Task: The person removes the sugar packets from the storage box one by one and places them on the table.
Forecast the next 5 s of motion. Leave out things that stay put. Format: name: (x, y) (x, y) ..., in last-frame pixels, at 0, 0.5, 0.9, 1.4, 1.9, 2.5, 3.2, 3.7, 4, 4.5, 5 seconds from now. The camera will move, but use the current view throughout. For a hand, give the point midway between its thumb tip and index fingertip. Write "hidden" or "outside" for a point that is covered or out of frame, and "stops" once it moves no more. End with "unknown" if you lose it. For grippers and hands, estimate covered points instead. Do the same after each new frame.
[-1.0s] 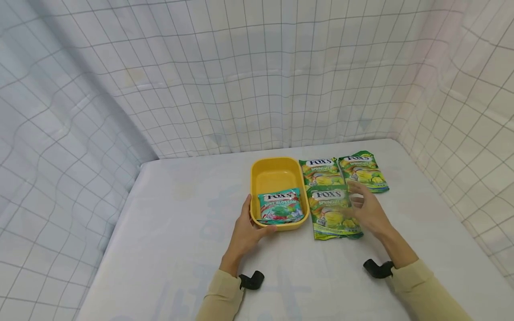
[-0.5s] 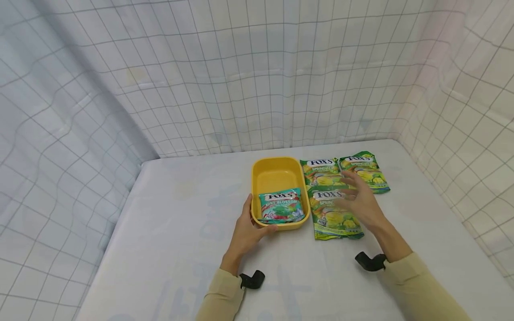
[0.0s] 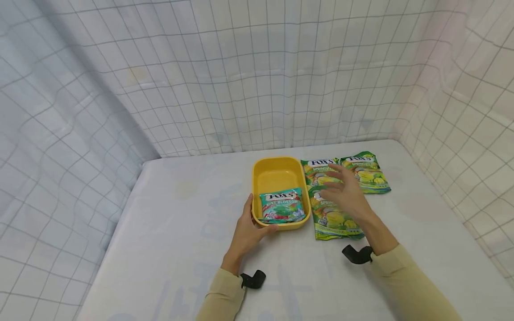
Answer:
right hand: (316, 177) (304, 174) (291, 177) (280, 181) (276, 187) (276, 190) (279, 189) (276, 189) (274, 188) (270, 194) (268, 198)

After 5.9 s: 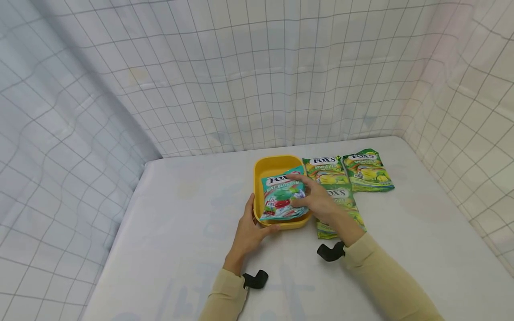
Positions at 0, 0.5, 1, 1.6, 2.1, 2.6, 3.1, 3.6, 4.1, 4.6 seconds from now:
teal Fox's candy packet: (284, 196) (294, 191) (318, 189) (346, 191) (368, 196) (386, 199) (392, 205) (388, 209) stops
right hand: (279, 189) (292, 183) (315, 178) (344, 178) (364, 183) (384, 187) (386, 194) (381, 198) (378, 198) (378, 201)

